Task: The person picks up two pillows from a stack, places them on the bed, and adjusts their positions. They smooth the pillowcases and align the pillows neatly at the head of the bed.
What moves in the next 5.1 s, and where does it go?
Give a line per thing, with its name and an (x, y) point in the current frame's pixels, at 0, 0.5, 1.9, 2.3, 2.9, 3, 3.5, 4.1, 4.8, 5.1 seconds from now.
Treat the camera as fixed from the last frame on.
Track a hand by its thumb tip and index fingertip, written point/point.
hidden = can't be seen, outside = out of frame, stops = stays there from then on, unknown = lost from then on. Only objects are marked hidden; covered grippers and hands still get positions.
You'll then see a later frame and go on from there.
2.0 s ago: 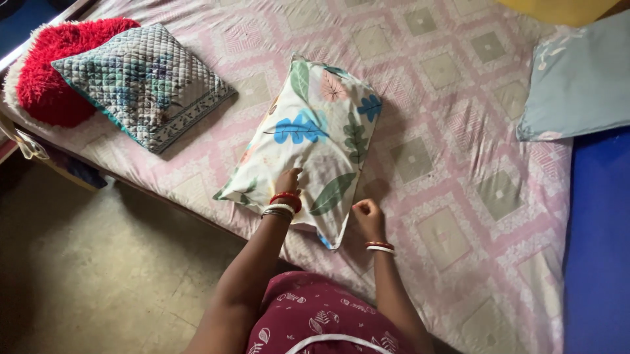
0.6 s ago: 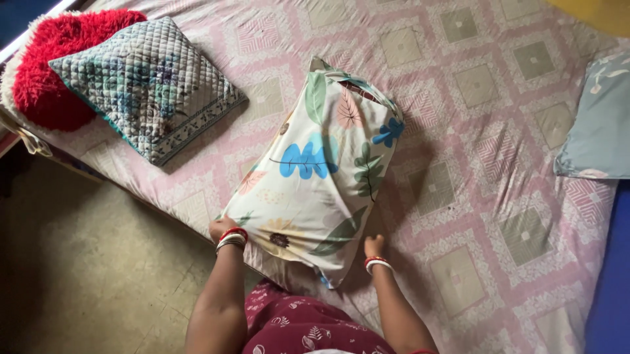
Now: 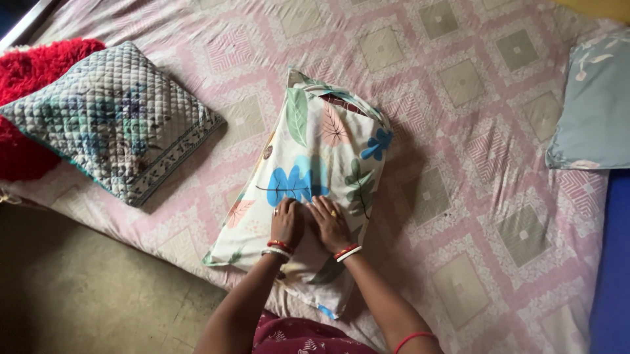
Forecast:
white pillow with leaf and flower print: (305, 195) (310, 185) (327, 178) (319, 179) (320, 189) (319, 190) (324, 195) (334, 199) (380, 214) (377, 215)
left hand: (300, 214)/(297, 202) (315, 180)/(310, 161) (323, 104)/(322, 106) (321, 128)/(316, 122) (322, 126)/(316, 125) (320, 126)/(314, 126) (295, 117)/(281, 110) (290, 170)/(281, 178) (317, 252)/(315, 254) (296, 252)/(299, 251)
right hand: (319, 217)/(312, 201) (372, 152)/(384, 142) (374, 135)/(373, 132) (368, 149)/(368, 148) (366, 152)/(363, 152) (365, 150)/(366, 152) (387, 157)/(402, 161) (378, 191)/(385, 184) (327, 237)/(336, 233) (316, 253)/(315, 246)

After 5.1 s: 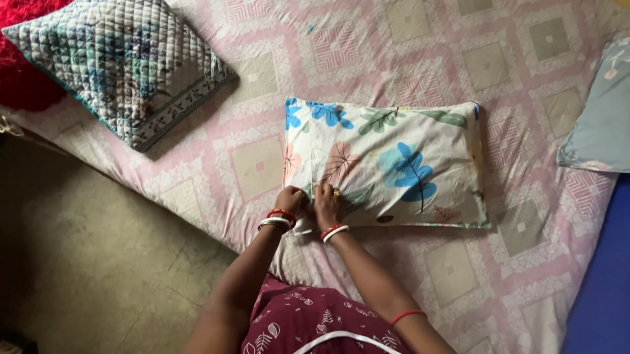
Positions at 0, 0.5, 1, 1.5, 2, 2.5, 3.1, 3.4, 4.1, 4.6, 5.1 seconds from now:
white pillow with leaf and flower print: (384, 165) (391, 154) (388, 159) (387, 157) (384, 156) (385, 167) (384, 161) (384, 164) (391, 166) (397, 153) (401, 147)
left hand: (299, 192)/(301, 192) (330, 201)/(333, 198) (319, 208)/(317, 211) (318, 206)/(315, 211) (304, 196)/(298, 201) (310, 162)/(309, 166) (314, 127)/(307, 130) (304, 122)/(298, 119) (327, 144)/(309, 128) (379, 145)/(378, 122) (390, 121)/(386, 103)
right hand: (318, 194)/(318, 186) (320, 194)/(325, 194) (330, 219)/(325, 214) (327, 210)/(320, 218) (317, 217)/(326, 228) (320, 182)/(323, 178) (342, 170)/(345, 160) (387, 168)/(394, 162) (462, 191)/(481, 194) (411, 134)/(420, 120) (399, 110)/(404, 98)

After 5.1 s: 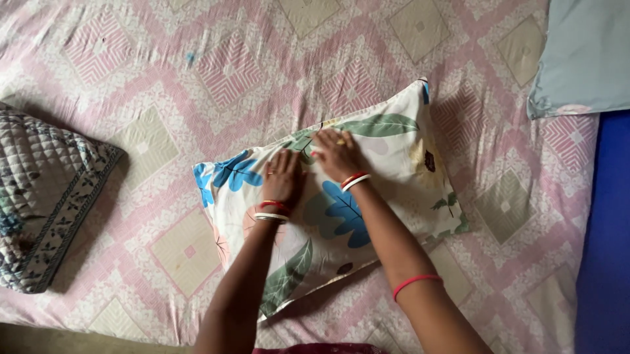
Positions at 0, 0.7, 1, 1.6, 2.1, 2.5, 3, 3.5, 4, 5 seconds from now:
white pillow with leaf and flower print: (330, 199) (329, 202) (321, 202) (318, 210) (317, 209) (313, 217) (323, 350) (293, 263) (288, 249) (278, 263)
left hand: (306, 172)/(296, 150) (324, 232)/(309, 203) (250, 229)/(226, 213) (251, 268)/(229, 248) (239, 288)/(231, 289) (232, 291)/(238, 286) (127, 349)/(147, 344) (217, 265)/(206, 257) (222, 288)/(200, 271) (222, 310)/(210, 297)
right hand: (313, 153)/(315, 135) (321, 216)/(317, 195) (405, 180)/(423, 165) (373, 229)/(388, 211) (402, 235)/(389, 228) (397, 232)/(396, 227) (388, 278)/(390, 291) (297, 229)/(304, 215) (351, 231)/(363, 213) (285, 272)/(293, 249)

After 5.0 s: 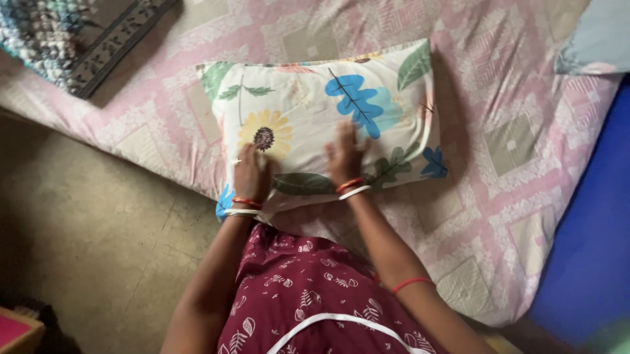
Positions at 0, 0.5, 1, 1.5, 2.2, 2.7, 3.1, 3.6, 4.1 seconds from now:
white pillow with leaf and flower print: (325, 130) (328, 132) (333, 131) (327, 129) (335, 133) (334, 139) (335, 142) (336, 148) (332, 146)
left hand: (267, 159)/(258, 145) (313, 183)/(300, 145) (246, 152)/(241, 161) (232, 155)/(224, 158) (301, 153)/(292, 127) (308, 135)/(294, 111) (302, 123)/(290, 99) (272, 117)/(253, 107) (298, 113)/(285, 91)
right hand: (327, 144)/(341, 122) (376, 149)/(388, 128) (362, 148)/(377, 127) (366, 149)/(379, 130) (386, 131)/(401, 111) (362, 117)/(374, 94) (374, 109)/(384, 89) (377, 95)/(399, 77) (367, 95)/(372, 79)

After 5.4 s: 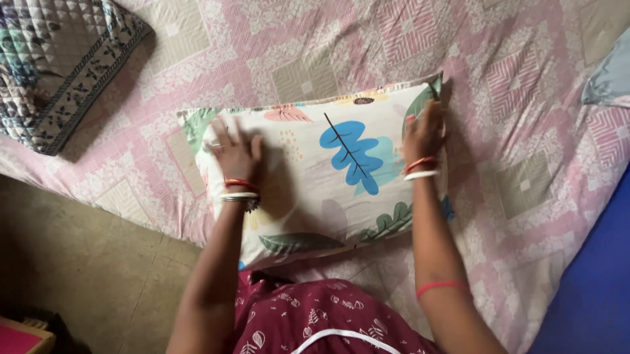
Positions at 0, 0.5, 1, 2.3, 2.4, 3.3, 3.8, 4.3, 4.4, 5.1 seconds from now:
white pillow with leaf and flower print: (323, 172) (322, 173) (318, 166) (330, 161) (328, 163) (330, 160) (324, 159) (321, 174) stops
left hand: (258, 137)/(233, 116) (280, 176)/(264, 150) (278, 186)/(257, 158) (259, 240)/(221, 203) (260, 240)/(219, 201) (237, 182)/(219, 177) (222, 183)/(219, 189) (252, 182)/(238, 169) (297, 192)/(283, 167) (272, 167)/(252, 145)
right hand: (409, 118)/(429, 101) (425, 158)/(447, 147) (417, 185)/(438, 176) (377, 219)/(400, 186) (365, 215)/(371, 185) (319, 193)/(333, 169) (288, 205)/(291, 177) (329, 170)/(348, 148) (299, 179)/(313, 153) (337, 149)/(349, 128)

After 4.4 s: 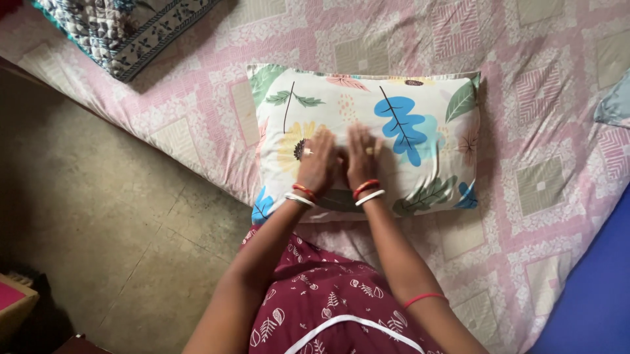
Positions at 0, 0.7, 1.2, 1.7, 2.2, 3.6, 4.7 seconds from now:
white pillow with leaf and flower print: (366, 146) (368, 144) (367, 145) (367, 139) (366, 144) (382, 116) (425, 122)
left hand: (340, 161)/(331, 135) (320, 133)/(306, 108) (327, 130)/(315, 102) (326, 124)/(313, 100) (325, 124)/(309, 99) (363, 173)/(346, 127) (397, 172)/(392, 155)
right hand: (344, 147)/(362, 125) (382, 126)/(397, 109) (444, 117)/(461, 105) (449, 95)/(462, 86) (459, 152)/(477, 147) (403, 151)/(405, 145) (464, 88)/(466, 93)

